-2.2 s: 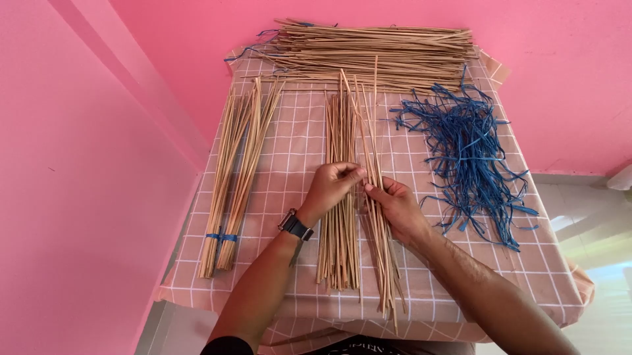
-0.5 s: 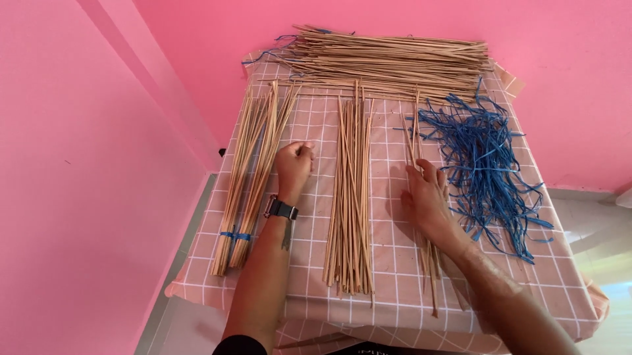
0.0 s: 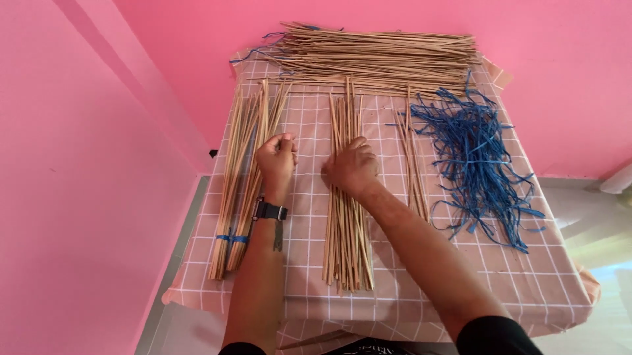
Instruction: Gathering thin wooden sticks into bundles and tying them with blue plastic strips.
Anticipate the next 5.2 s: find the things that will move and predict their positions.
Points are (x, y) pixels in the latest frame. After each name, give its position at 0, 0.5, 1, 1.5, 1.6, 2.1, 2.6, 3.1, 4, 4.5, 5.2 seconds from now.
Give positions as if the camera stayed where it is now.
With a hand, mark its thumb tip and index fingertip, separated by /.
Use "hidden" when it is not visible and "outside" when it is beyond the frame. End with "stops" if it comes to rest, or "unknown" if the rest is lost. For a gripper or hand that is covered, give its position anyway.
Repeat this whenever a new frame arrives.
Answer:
thick bundle of wooden sticks: (347, 189) (349, 189) (356, 187) (368, 176) (369, 169) (445, 94) (456, 109) (459, 118) (456, 109) (458, 124) (446, 124)
left hand: (287, 134)/(295, 136) (285, 135)/(293, 136) (292, 139)/(300, 139) (309, 147)/(317, 149) (317, 145)/(327, 150) (396, 202)/(405, 175) (406, 204)/(405, 187) (408, 206)/(410, 187) (399, 181)/(388, 158) (407, 214)/(404, 194) (405, 194)/(399, 191)
right hand: (331, 157)/(361, 145) (340, 148)/(352, 146) (344, 149)/(349, 151) (352, 147)/(355, 147) (350, 131)/(354, 138) (378, 77)/(381, 94) (378, 118)/(377, 96) (380, 133)/(378, 89) (369, 118)/(372, 80) (375, 154)/(362, 95) (368, 166)/(365, 118)

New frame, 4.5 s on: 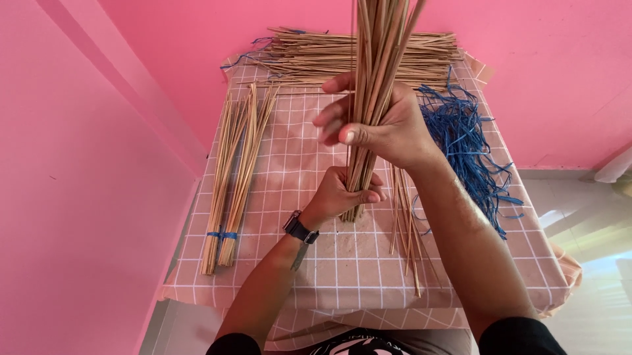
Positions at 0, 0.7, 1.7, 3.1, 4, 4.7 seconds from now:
thick bundle of wooden sticks: (372, 99) (372, 101) (401, 102) (385, 110) (391, 120) (404, 113)
left hand: (383, 200)/(382, 182) (381, 182)/(377, 180) (376, 243)/(394, 218) (387, 213)/(372, 217) (387, 231)/(376, 226) (394, 216)/(374, 222)
right hand: (338, 140)/(327, 87) (337, 153)/(333, 109) (396, 133)/(372, 136) (346, 137)/(354, 160) (341, 159)/(357, 175) (347, 150)/(362, 177)

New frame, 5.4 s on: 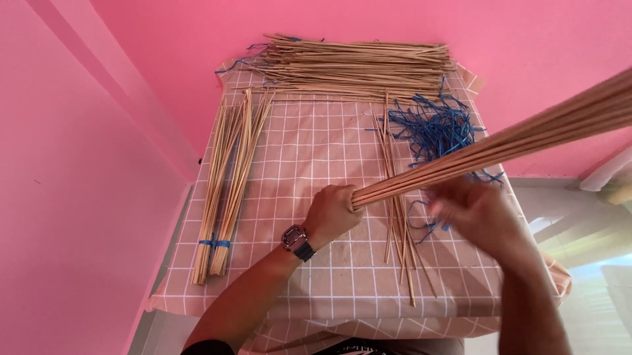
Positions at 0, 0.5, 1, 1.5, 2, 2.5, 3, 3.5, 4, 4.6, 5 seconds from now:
thick bundle of wooden sticks: (494, 150) (490, 238) (504, 246) (485, 253) (460, 248) (416, 230) (411, 234) (405, 242) (443, 215) (406, 235) (394, 234)
blue plastic strip: hidden hidden hidden hidden hidden (361, 173) (349, 179) (372, 168) (336, 163) (341, 163) (343, 145)
left hand: (361, 207)/(357, 209) (363, 217)/(361, 208) (394, 183)/(391, 184) (417, 158)/(421, 159) (415, 158)/(413, 155) (340, 186)/(346, 185) (346, 176)/(345, 153) (339, 181)/(349, 189) (320, 175)/(328, 180) (334, 170)/(342, 175) (322, 165)/(330, 173)
right hand: (430, 206)/(427, 193) (383, 224)/(385, 196) (415, 224)/(421, 217) (407, 214)/(414, 213) (405, 186)/(397, 185) (382, 168)/(377, 172) (375, 176)/(363, 175) (364, 185)/(350, 175) (429, 130)/(426, 143) (366, 166)/(361, 179) (337, 164)/(329, 146)

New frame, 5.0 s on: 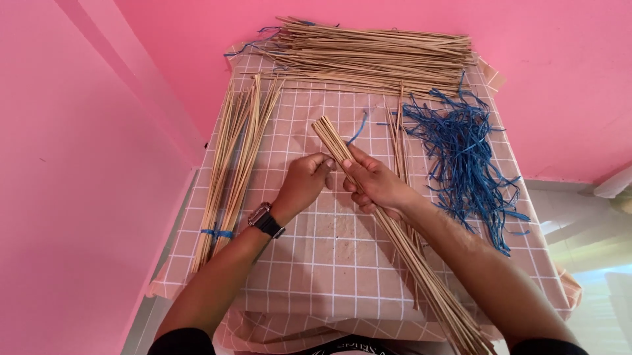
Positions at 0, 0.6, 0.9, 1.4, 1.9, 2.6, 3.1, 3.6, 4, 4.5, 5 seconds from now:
thick bundle of wooden sticks: (400, 237) (423, 238) (424, 267) (420, 271) (419, 255) (424, 274) (405, 272) (378, 250) (382, 247) (384, 249) (379, 246)
blue plastic strip: (353, 141) (352, 152) (338, 199) (354, 199) (355, 177) (349, 204) (351, 202) (338, 167) (341, 171) (350, 172) (353, 175)
left hand: (329, 160)/(337, 169) (330, 181)/(332, 187) (337, 190)/(339, 190) (346, 191)/(349, 190) (353, 193)/(352, 196) (343, 199)/(343, 199) (345, 200)/(348, 194) (327, 165)/(328, 175) (341, 171)/(331, 174) (328, 169)/(323, 177) (366, 174)/(359, 175)
right hand: (345, 160)/(338, 141) (357, 173)/(347, 147) (356, 216)/(340, 191) (369, 215)/(349, 193) (367, 190)/(353, 172) (361, 220)/(347, 199) (367, 215)/(346, 204) (348, 173)/(340, 186) (347, 170)/(345, 167) (358, 158)/(351, 163) (361, 151)/(360, 162)

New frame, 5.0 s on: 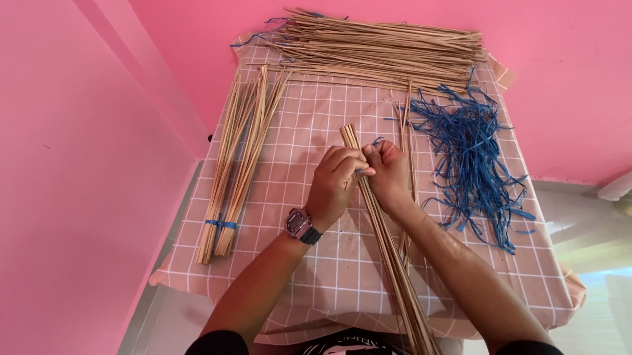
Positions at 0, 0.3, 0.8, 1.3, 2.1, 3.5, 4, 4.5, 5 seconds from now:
thick bundle of wooden sticks: (386, 242) (389, 246) (392, 265) stops
blue plastic strip: (361, 170) (357, 165) (353, 179) (349, 193) hidden (359, 181) (353, 184) (347, 187) (346, 187)
left hand: (376, 169)/(369, 169) (366, 172)/(361, 170) (362, 190)/(365, 172) (358, 183)/(350, 184) (354, 189)/(350, 181) (354, 183)/(356, 183) (348, 185)/(348, 184) (346, 182)/(351, 176) (346, 175)/(347, 174)
right hand: (370, 145)/(369, 157) (361, 159)/(360, 160) (344, 181)/(350, 176) (347, 202)/(343, 186) (347, 181)/(349, 176) (351, 175)/(348, 171) (346, 182)/(342, 177) (347, 178)/(344, 175) (344, 183)/(342, 179)

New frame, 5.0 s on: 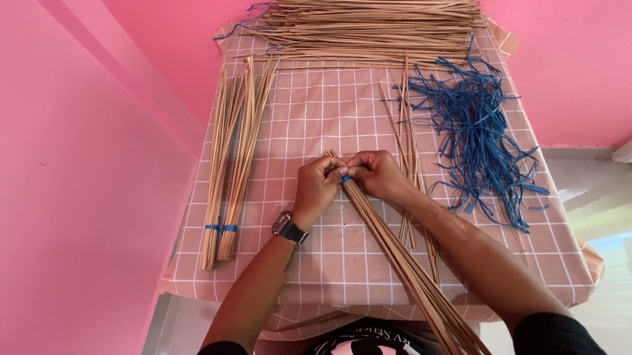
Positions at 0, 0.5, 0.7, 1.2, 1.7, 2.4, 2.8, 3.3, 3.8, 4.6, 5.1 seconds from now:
left hand: (344, 165)/(345, 163) (351, 178)/(349, 175) (348, 178)/(347, 175) (342, 181)/(346, 179) (343, 178)/(346, 177) (348, 172)/(345, 173) (348, 171)/(347, 173) (345, 170)/(350, 160) (344, 164)/(343, 166) (344, 171)/(340, 167) (334, 166)/(334, 169)
right hand: (343, 174)/(340, 169) (349, 167)/(346, 166) (350, 166)/(347, 165) (347, 170)/(344, 169) (355, 179)/(350, 177) (346, 171)/(356, 171) (352, 171)/(351, 169) (346, 172)/(350, 173) (347, 171)/(343, 168) (345, 173)/(342, 168) (344, 174)/(334, 161)

